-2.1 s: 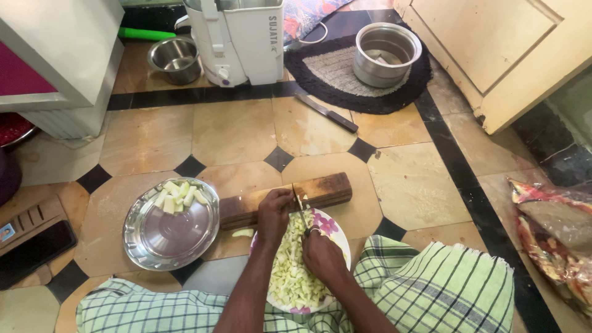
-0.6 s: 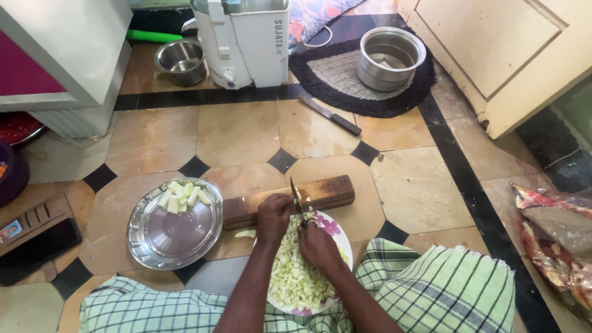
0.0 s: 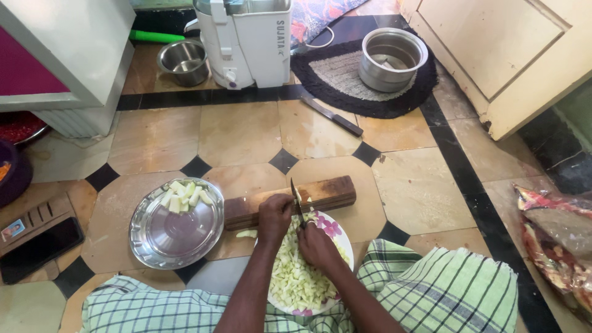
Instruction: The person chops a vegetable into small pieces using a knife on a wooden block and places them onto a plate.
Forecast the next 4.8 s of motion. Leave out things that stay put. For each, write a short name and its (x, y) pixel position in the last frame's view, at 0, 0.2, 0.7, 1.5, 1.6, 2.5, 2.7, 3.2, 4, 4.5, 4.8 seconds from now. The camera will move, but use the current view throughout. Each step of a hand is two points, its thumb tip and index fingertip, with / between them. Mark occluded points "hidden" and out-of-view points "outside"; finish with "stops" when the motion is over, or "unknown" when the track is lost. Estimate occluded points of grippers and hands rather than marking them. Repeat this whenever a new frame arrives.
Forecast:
knife with black and yellow handle: (300, 211) (307, 212) (309, 213) (311, 216) (310, 222) (313, 219) stops
left hand: (289, 201)/(292, 196) (289, 205)/(291, 197) (239, 234)/(241, 225) (250, 238)/(246, 226) (257, 238)/(257, 214) (299, 243)/(305, 216) (301, 246)/(304, 229) (313, 235)/(299, 206) (292, 207)/(296, 202) (293, 197)/(295, 195) (293, 197)/(296, 194)
right hand: (298, 230)/(308, 235) (310, 237)/(317, 236) (331, 249)/(339, 249) (324, 240)/(329, 235) (321, 240)/(328, 238) (322, 237)/(329, 233) (322, 236)/(329, 233) (321, 236)/(327, 235) (318, 238)/(328, 230) (318, 239)/(325, 238) (315, 240)/(324, 242)

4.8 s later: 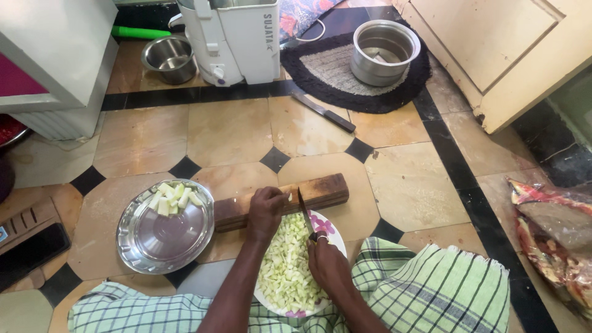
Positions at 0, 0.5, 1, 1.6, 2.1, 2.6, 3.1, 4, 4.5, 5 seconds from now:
knife with black and yellow handle: (308, 222) (303, 214) (300, 214) (301, 214) (302, 210) (297, 208) (301, 216) stops
right hand: (308, 244)/(317, 245) (305, 237)/(313, 235) (308, 241)/(315, 227) (303, 236)/(311, 235) (301, 231)/(308, 228) (301, 232)/(312, 218) (304, 240)/(313, 235) (301, 237)/(309, 238) (301, 237)/(310, 239) (298, 232)/(305, 235)

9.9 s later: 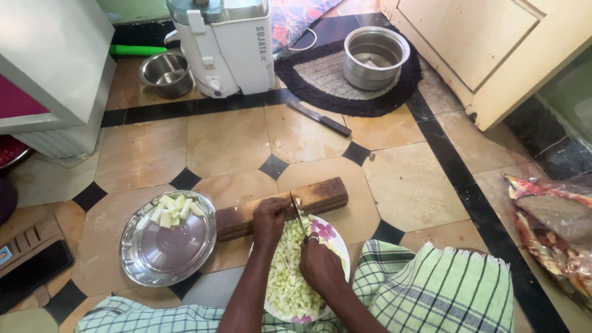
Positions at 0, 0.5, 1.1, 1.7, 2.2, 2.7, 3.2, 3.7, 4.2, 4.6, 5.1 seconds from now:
knife with black and yellow handle: (301, 222) (300, 223) (301, 224) (299, 223) (296, 215) (298, 225) (295, 218) (316, 211) (321, 233) hidden hidden
left hand: (284, 208)/(288, 201) (284, 207)/(286, 202) (283, 208)/(287, 201) (282, 208)/(285, 202) (283, 208)/(283, 202) (281, 208)/(284, 202) (281, 207)/(283, 203) (280, 210)/(283, 201) (283, 232)/(295, 220) (254, 265)/(260, 251) (255, 264)/(258, 248)
right hand: (304, 245)/(314, 243) (304, 248)/(312, 248) (304, 248)/(311, 249) (301, 245)/(310, 246) (297, 238)/(306, 238) (301, 249)/(310, 251) (297, 239)/(306, 241) (321, 229)/(330, 225) (331, 255)/(336, 243) (351, 243)/(351, 236) (359, 249)/(358, 246)

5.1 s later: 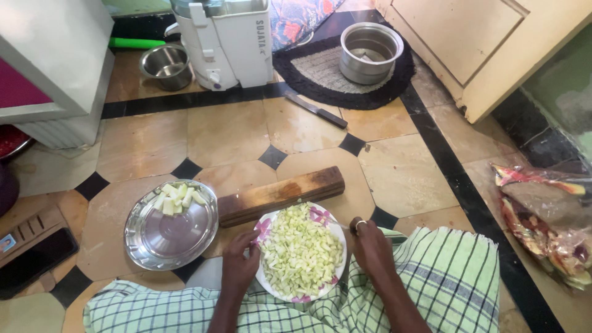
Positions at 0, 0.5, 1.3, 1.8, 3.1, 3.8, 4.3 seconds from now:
knife with black and yellow handle: hidden hidden hidden (312, 218) (319, 211) (317, 208) (326, 201)
bunch of pale green vegetable sticks: (168, 206) (168, 206) (168, 206) (168, 206) (168, 206) (170, 203) (269, 193)
left hand: (256, 247)/(258, 232) (258, 248)/(262, 231) (258, 247)/(262, 230) (259, 240)/(258, 229) (272, 238)/(269, 241) (172, 211)/(173, 208) (261, 202)/(260, 196)
right hand: (355, 231)/(355, 229) (340, 229)/(338, 226) (343, 229)/(344, 225) (321, 236)/(324, 234) (318, 226)/(327, 219) (315, 225)/(328, 213) (325, 220)/(332, 215)

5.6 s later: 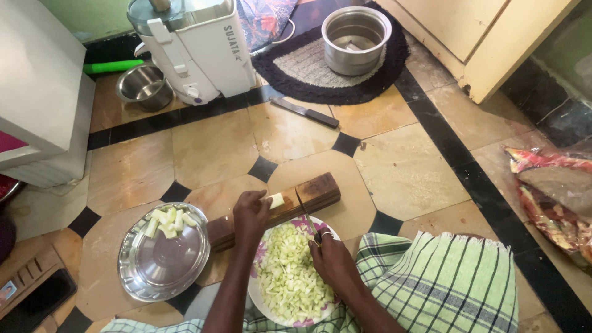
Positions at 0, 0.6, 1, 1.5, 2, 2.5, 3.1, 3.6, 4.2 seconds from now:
knife with black and yellow handle: (309, 220) (308, 223) (303, 222) (294, 226) (288, 214) (291, 221) (287, 210) (289, 224) (288, 209)
bunch of pale green vegetable sticks: (276, 201) (276, 204) (277, 206) (268, 207) (266, 209) (266, 208) (265, 210) stops
left hand: (271, 199)/(266, 193) (282, 211)/(271, 192) (279, 213)/(281, 200) (275, 213)/(280, 203) stops
right hand: (311, 243)/(320, 240) (311, 245)/(319, 242) (307, 246)/(317, 244) (296, 246)/(306, 249) (292, 231)/(299, 222) (294, 244)/(304, 246) (291, 229)/(299, 222) (292, 246)/(303, 245) (288, 227)/(298, 229)

